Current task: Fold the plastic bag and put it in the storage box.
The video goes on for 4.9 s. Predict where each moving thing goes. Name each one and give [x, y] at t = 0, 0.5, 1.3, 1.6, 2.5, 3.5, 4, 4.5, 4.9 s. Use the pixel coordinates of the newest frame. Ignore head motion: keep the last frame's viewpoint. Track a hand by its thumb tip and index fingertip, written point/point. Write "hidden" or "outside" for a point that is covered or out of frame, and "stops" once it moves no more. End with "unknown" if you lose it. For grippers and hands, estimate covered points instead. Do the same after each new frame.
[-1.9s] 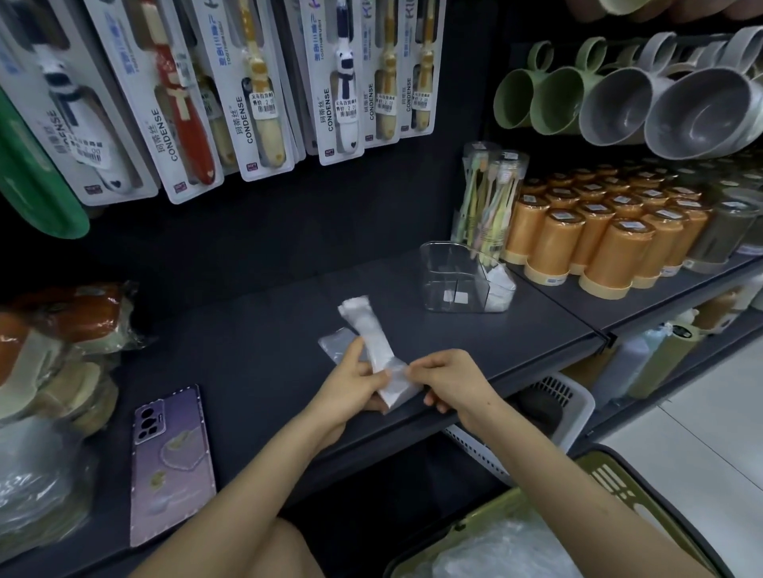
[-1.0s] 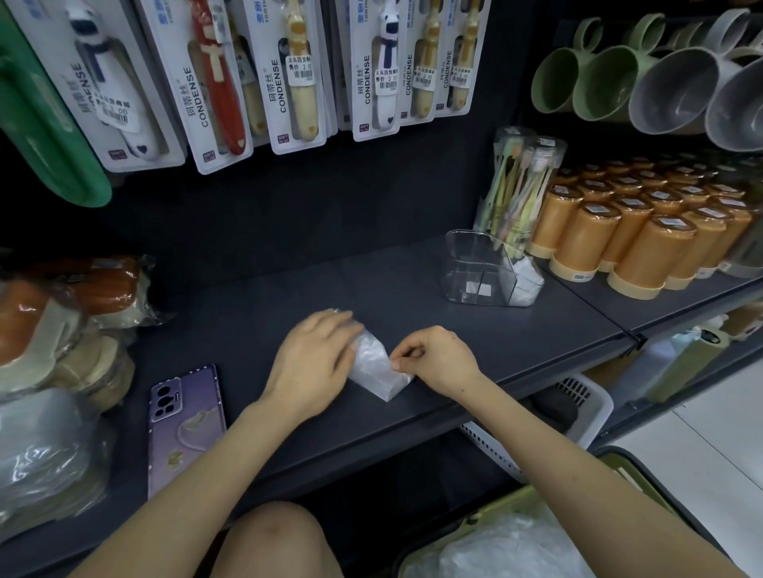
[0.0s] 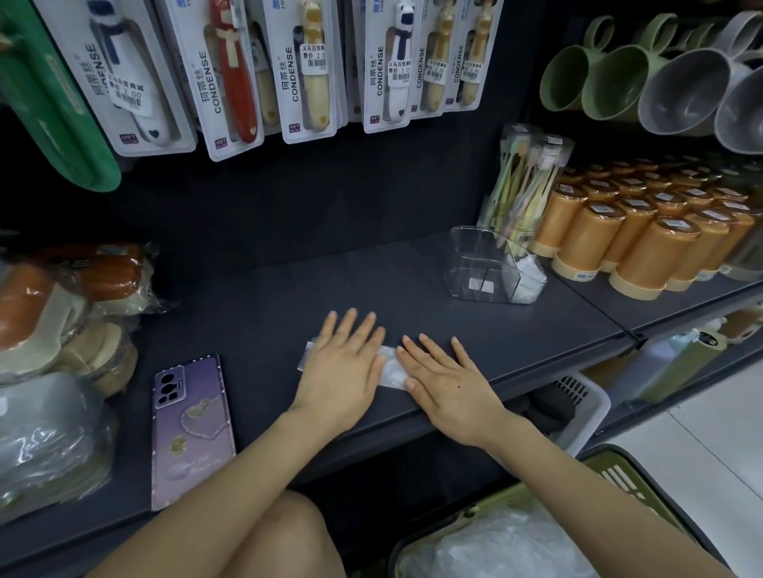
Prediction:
translucent plastic bag: [384, 366] [373, 365] [402, 375] [412, 370] [446, 385] [549, 289] [540, 307] [516, 341] [526, 351]
clear plastic storage box: [494, 267] [494, 267] [494, 267] [494, 267] [494, 267] [487, 265] [485, 292] [482, 326] [488, 336]
left hand: [385, 348]/[373, 339] [346, 374]/[354, 330] [407, 376]/[399, 373] [417, 375]/[427, 358] [444, 391]/[441, 359] [485, 276]/[442, 223] [457, 313]/[448, 249] [450, 377]/[443, 282] [454, 384]/[448, 286]
right hand: [415, 378]/[397, 339] [445, 369]/[439, 342] [455, 327]/[461, 326] [436, 364]/[434, 353] [490, 373]/[476, 335] [567, 286]/[566, 295] [558, 306]/[560, 312] [529, 334]/[542, 321] [540, 337]/[542, 339]

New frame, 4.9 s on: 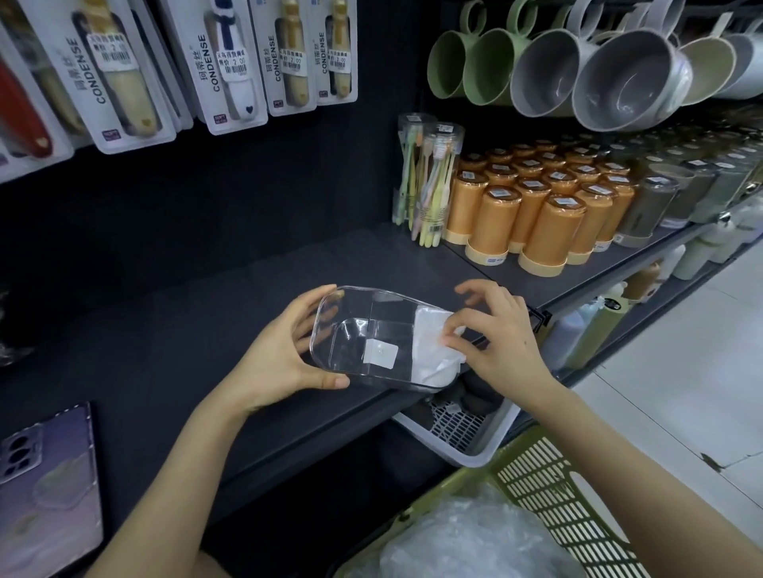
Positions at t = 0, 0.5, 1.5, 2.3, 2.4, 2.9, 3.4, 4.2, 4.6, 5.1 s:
translucent plastic bag: [435, 346] [435, 346] [430, 351] [429, 348] [428, 347] [437, 329] [436, 311] stops
clear plastic storage box: [385, 338] [383, 340] [377, 342] [377, 340] [376, 340] [395, 322] [397, 301] stops
translucent plastic bag: hidden hidden hidden hidden hidden hidden outside outside outside [508, 575]
left hand: [352, 396]/[341, 292] [349, 389]/[340, 290] [339, 391]/[335, 292] [340, 383]/[334, 290] [340, 382]/[333, 290] [364, 347]/[344, 272] [360, 376]/[335, 324] [476, 531]/[453, 482] [436, 489]/[429, 444] [511, 573]/[509, 565]
right hand: [440, 332]/[444, 333] [423, 370]/[439, 336] [408, 365]/[420, 340] [405, 361]/[429, 335] [407, 363]/[424, 334] [492, 438]/[496, 446] [443, 569]/[470, 513] [482, 495]/[526, 507] [513, 485]/[575, 534] [479, 410]/[567, 476]

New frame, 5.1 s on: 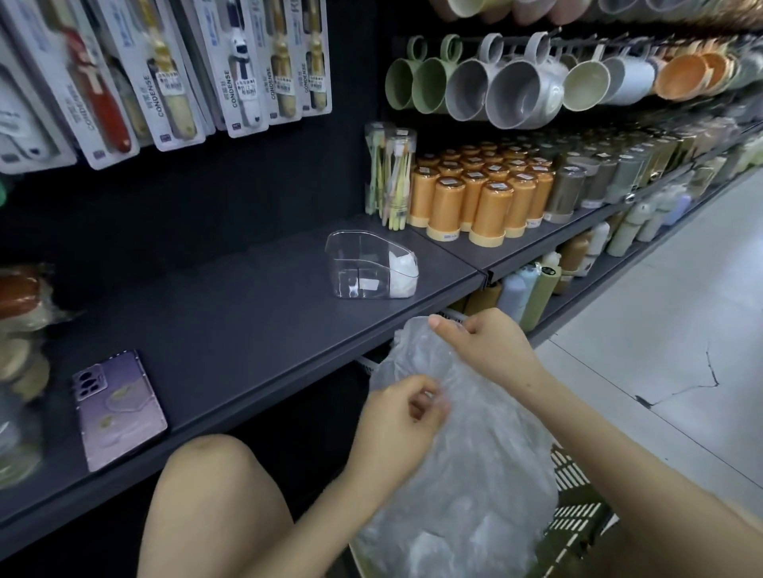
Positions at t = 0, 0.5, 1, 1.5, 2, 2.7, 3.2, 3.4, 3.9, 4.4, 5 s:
translucent plastic bag: [459, 435] [409, 443] [303, 348] [312, 366] [317, 337] [267, 332] [274, 334] [280, 329] [276, 324] [293, 300] [291, 299]
left hand: [450, 402]/[448, 397] [367, 343]/[381, 354] [220, 298]/[235, 306] [359, 308]/[349, 286] [259, 239]/[274, 258] [189, 234]/[203, 274] [186, 256]/[200, 271] [180, 262]/[192, 268] [159, 258]/[172, 261] [194, 245]/[213, 269] [246, 316]/[245, 315]
right hand: [428, 313]/[482, 341] [426, 355]/[408, 331] [390, 339]/[391, 348] [365, 298]/[355, 282] [379, 318]/[370, 274] [362, 319]/[377, 333] [379, 286]/[417, 308] [388, 281]/[406, 296] [362, 277]/[370, 293] [366, 247]/[367, 261] [348, 299]/[344, 296]

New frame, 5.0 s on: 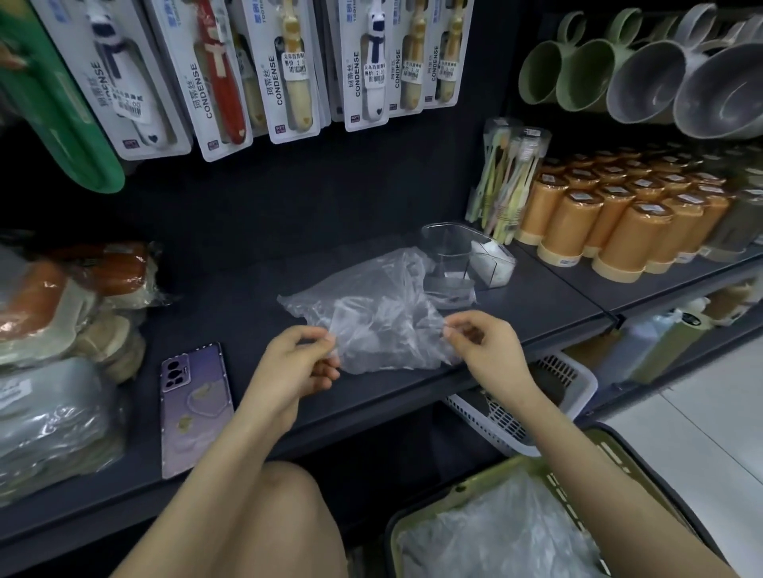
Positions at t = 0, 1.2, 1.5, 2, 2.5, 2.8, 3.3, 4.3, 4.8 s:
translucent plastic bag: [379, 316] [405, 360] [409, 376] [395, 389] [388, 346] [374, 342] [384, 355] [371, 356] [366, 363]
left hand: [332, 334]/[331, 332] [289, 339]/[290, 341] [299, 359]/[307, 360] [299, 365]/[306, 367] [287, 339]/[289, 341] [269, 331]/[266, 328] [323, 373]/[318, 343] [325, 306]/[308, 285] [324, 309]/[312, 285]
right hand: [444, 329]/[441, 325] [524, 451]/[498, 399] [455, 286]/[449, 284] [371, 316]/[380, 318] [377, 233]/[389, 227] [386, 252]/[384, 245] [437, 401]/[444, 411] [438, 274]/[438, 266] [427, 303]/[426, 290]

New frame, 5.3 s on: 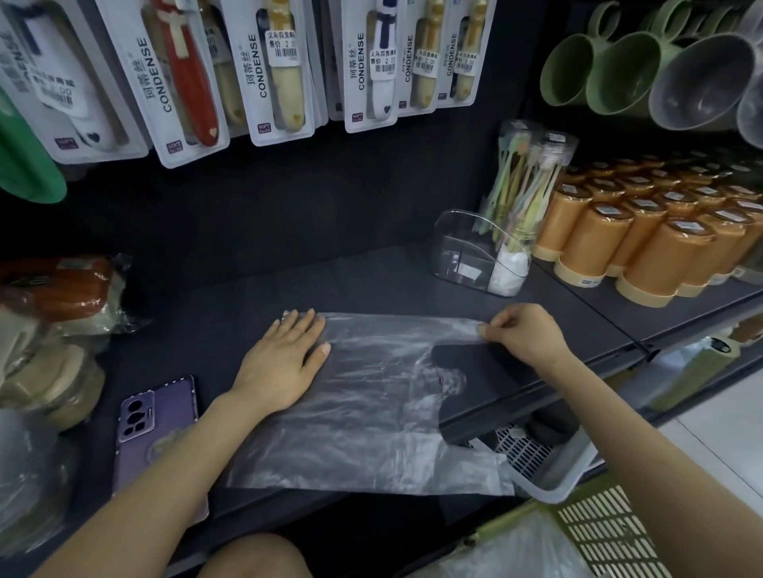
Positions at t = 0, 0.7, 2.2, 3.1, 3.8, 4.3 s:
translucent plastic bag: [364, 403] [376, 384] [393, 363] [388, 357] [405, 363] [395, 383]
left hand: [332, 337]/[321, 307] [332, 375]/[320, 334] [338, 352]/[335, 322] [356, 377]/[340, 322] [354, 367]/[336, 322] [317, 358]/[314, 376]
right hand: [476, 326]/[489, 336] [416, 378]/[418, 343] [391, 333]/[418, 334] [365, 366]/[371, 344] [433, 383]/[436, 390] [432, 355]/[441, 376]

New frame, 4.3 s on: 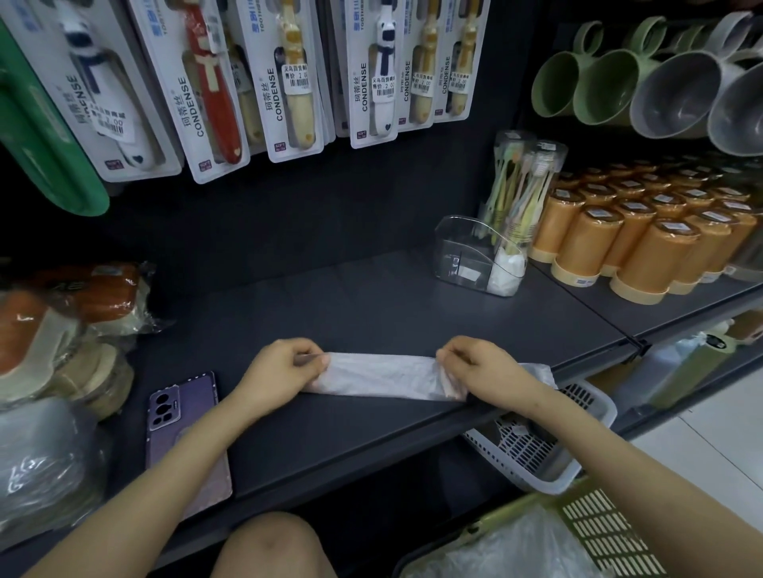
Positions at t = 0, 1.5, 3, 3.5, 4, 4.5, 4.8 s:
translucent plastic bag: [399, 377] [417, 376] [412, 353] [373, 338] [384, 357] [393, 371] [408, 380]
left hand: [327, 355]/[324, 371] [376, 376]/[374, 336] [417, 369]/[419, 368] [395, 362]/[390, 336] [402, 368]/[396, 350] [358, 333]/[332, 308] [402, 354]/[403, 329]
right hand: [434, 351]/[442, 370] [451, 385]/[439, 362] [484, 316]/[467, 327] [407, 346]/[408, 364] [414, 366]/[419, 383] [430, 376]/[441, 389] [438, 374]/[444, 384]

